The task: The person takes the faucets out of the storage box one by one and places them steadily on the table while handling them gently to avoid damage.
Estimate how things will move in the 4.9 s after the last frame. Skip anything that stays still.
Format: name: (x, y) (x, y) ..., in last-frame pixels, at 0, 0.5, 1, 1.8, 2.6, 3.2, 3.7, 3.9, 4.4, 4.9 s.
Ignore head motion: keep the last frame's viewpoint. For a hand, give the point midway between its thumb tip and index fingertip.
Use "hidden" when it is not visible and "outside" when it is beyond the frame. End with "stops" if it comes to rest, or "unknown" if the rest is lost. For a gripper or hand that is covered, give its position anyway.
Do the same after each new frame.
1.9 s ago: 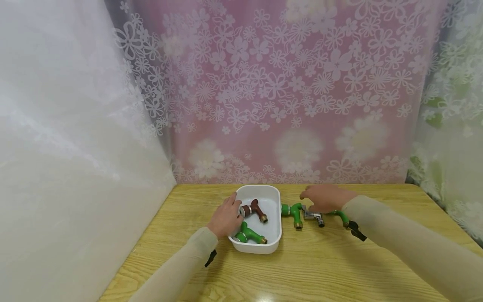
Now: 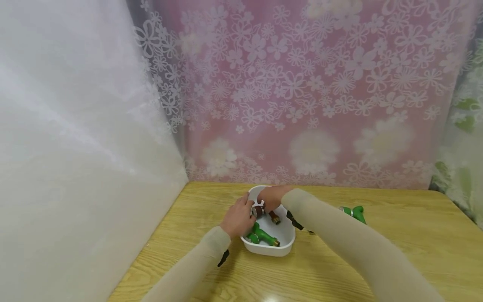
brown faucet: (265, 211) (266, 212) (271, 215) (281, 205) (326, 201) (357, 203) (375, 206) (381, 210) (384, 216) hidden
right hand: (266, 207) (271, 213) (275, 215) (284, 206) (329, 204) (355, 204) (374, 207) (380, 210) (383, 215) unknown

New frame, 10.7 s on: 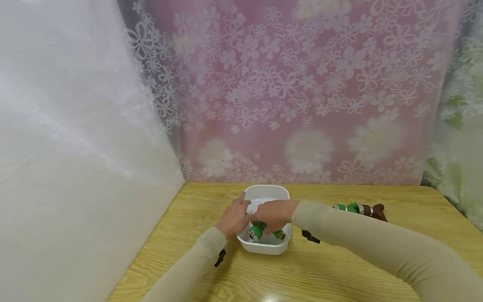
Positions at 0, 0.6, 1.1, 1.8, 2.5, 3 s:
green faucet: (265, 231) (277, 216) (302, 210) (334, 193) (367, 193) (384, 199)
right hand: (265, 231) (278, 218) (302, 210) (331, 194) (364, 194) (380, 198)

